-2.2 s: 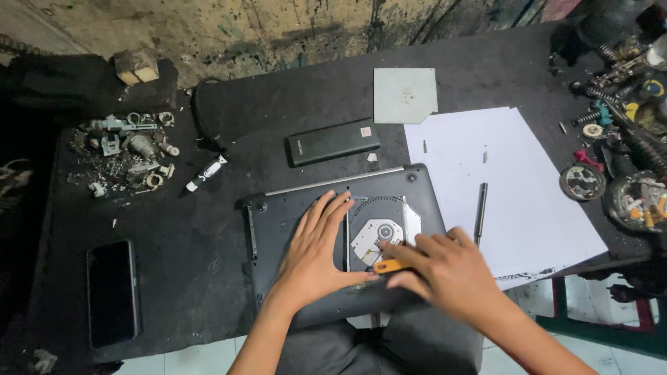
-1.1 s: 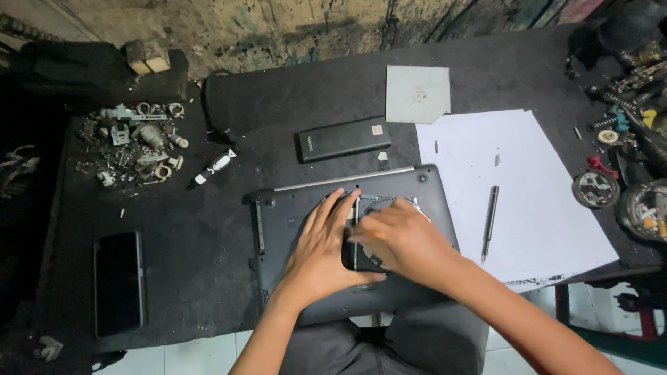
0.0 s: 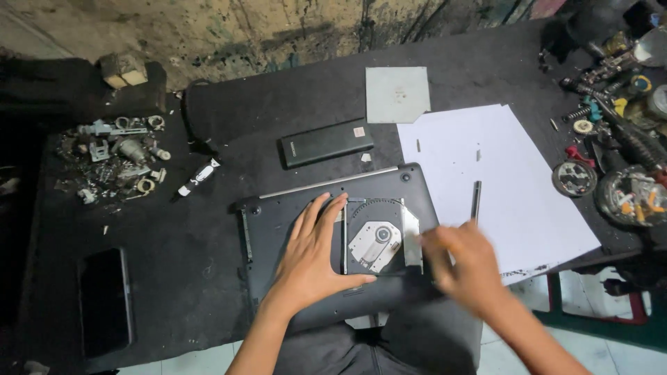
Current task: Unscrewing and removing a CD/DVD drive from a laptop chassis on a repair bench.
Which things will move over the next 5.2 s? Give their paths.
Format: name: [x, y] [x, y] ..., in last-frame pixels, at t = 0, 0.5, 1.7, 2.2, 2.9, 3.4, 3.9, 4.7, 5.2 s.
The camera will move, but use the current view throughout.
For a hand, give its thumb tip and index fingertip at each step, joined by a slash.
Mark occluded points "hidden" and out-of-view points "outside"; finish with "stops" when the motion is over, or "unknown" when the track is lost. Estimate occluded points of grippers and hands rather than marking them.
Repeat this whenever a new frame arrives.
small orange-handled brush: [386, 217] [399, 231] [507, 216] [504, 202] [493, 203] stops
left hand: [372, 279]/[344, 197] [372, 278]/[347, 197] [372, 283]/[355, 205] unknown
right hand: [430, 241]/[427, 249] [386, 229]/[391, 239] [498, 204]/[483, 232] [502, 186]/[505, 202] [507, 187]/[509, 194] [505, 188]/[507, 192] [503, 188]/[508, 192] [501, 193]/[505, 200] [501, 192]/[505, 199]

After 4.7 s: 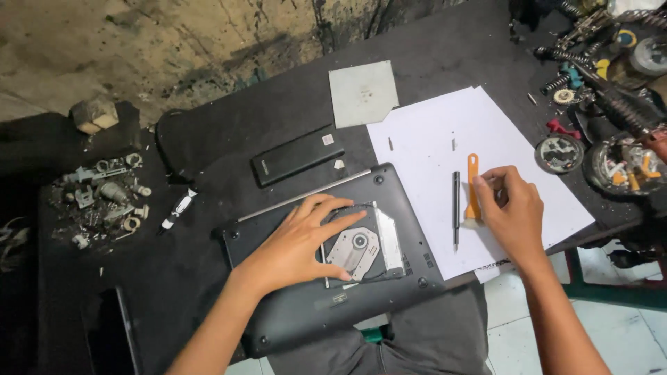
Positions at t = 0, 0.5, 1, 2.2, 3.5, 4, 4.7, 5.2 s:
black precision screwdriver: [455, 209] [455, 209] [455, 209] [407, 212] [395, 214] [396, 216] [399, 213] [395, 220]
left hand: [348, 280]/[365, 214] [360, 255]/[367, 201] [357, 255]/[352, 216] [358, 245]/[355, 210] [357, 248]/[357, 241] [357, 249]/[357, 241] [355, 249]/[359, 236] [355, 252]/[353, 237]
right hand: [478, 179]/[484, 185] [478, 179]/[484, 185] [487, 183]/[496, 208] [381, 226]/[379, 226] [371, 228]/[374, 229] stops

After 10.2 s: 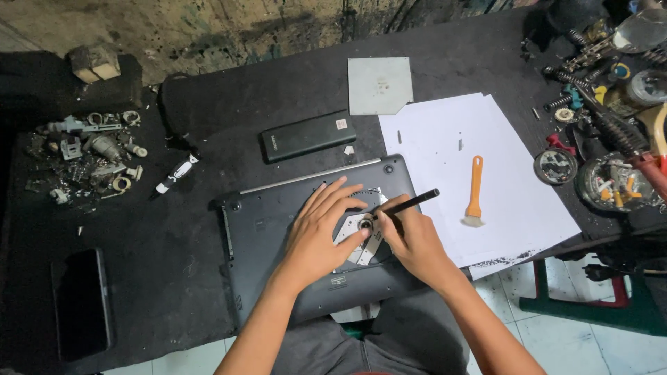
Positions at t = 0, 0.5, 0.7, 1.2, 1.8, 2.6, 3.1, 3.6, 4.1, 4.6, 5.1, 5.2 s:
left hand: [365, 231]/[365, 209] [366, 233]/[364, 209] [358, 227]/[364, 209] [365, 232]/[365, 206] [354, 218]/[364, 205] [366, 233]/[364, 207] [366, 230]/[367, 208] [368, 228]/[369, 211] [359, 219]/[367, 202] [365, 231]/[366, 203] stops

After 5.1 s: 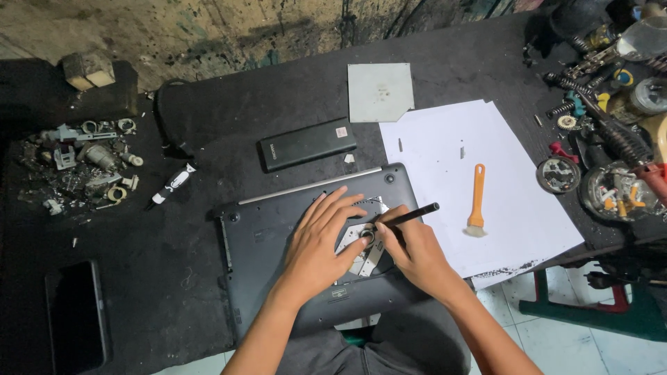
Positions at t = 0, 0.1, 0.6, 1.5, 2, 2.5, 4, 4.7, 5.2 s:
black precision screwdriver: [405, 218] [405, 219] [406, 218] [405, 216] [404, 219] [418, 210] [368, 247] [350, 221] [335, 201]
left hand: [364, 243]/[366, 215] [364, 242]/[366, 215] [363, 242]/[367, 217] [364, 244]/[366, 215] [361, 242]/[366, 217] [361, 238]/[367, 219] [366, 246]/[358, 204] [331, 219]/[329, 221] [314, 205]/[317, 211]
right hand: [378, 226]/[378, 226] [378, 227]/[379, 227] [378, 225]/[378, 226] [374, 226]/[374, 225] [373, 226]/[373, 227] [390, 218]/[384, 222] [393, 269]/[387, 253] [442, 227]/[445, 226] [413, 140]/[421, 147]

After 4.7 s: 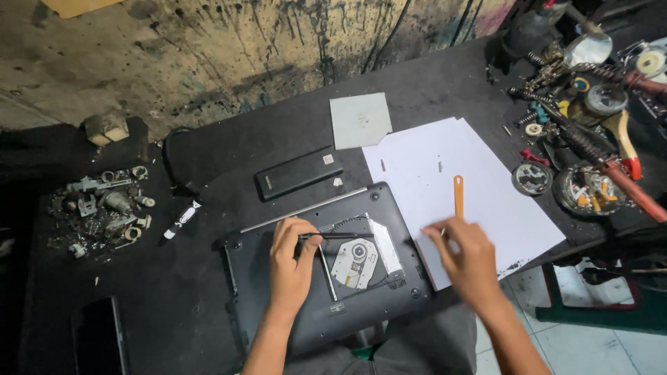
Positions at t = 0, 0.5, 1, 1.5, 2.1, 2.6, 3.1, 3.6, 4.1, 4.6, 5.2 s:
black precision screwdriver: [336, 236] [324, 220] [324, 223] [328, 224] [336, 227] [339, 230] [344, 232] [344, 228] [437, 207] [464, 186] [459, 184]
small metal screwdriver bit: [382, 165] [382, 165] [378, 186] [371, 214] [375, 221] [380, 224] [382, 224] hidden hidden hidden hidden
left hand: [318, 235]/[318, 238] [304, 225]/[309, 231] [302, 222]/[311, 233] [308, 222]/[314, 231] [319, 224]/[322, 233] [327, 229]/[326, 236] [326, 229]/[334, 237] [323, 230]/[329, 233] [335, 236]/[321, 225] [345, 238]/[327, 222] [360, 258]/[326, 227]
right hand: [423, 235]/[425, 233] [390, 159]/[400, 164] [387, 172]/[387, 161] [379, 214]/[378, 209] [378, 218]/[378, 215] [385, 218]/[388, 217] [389, 218]/[391, 219] [365, 231]/[370, 217] [444, 204]/[441, 203] [471, 188]/[488, 185] [359, 126]/[399, 132]

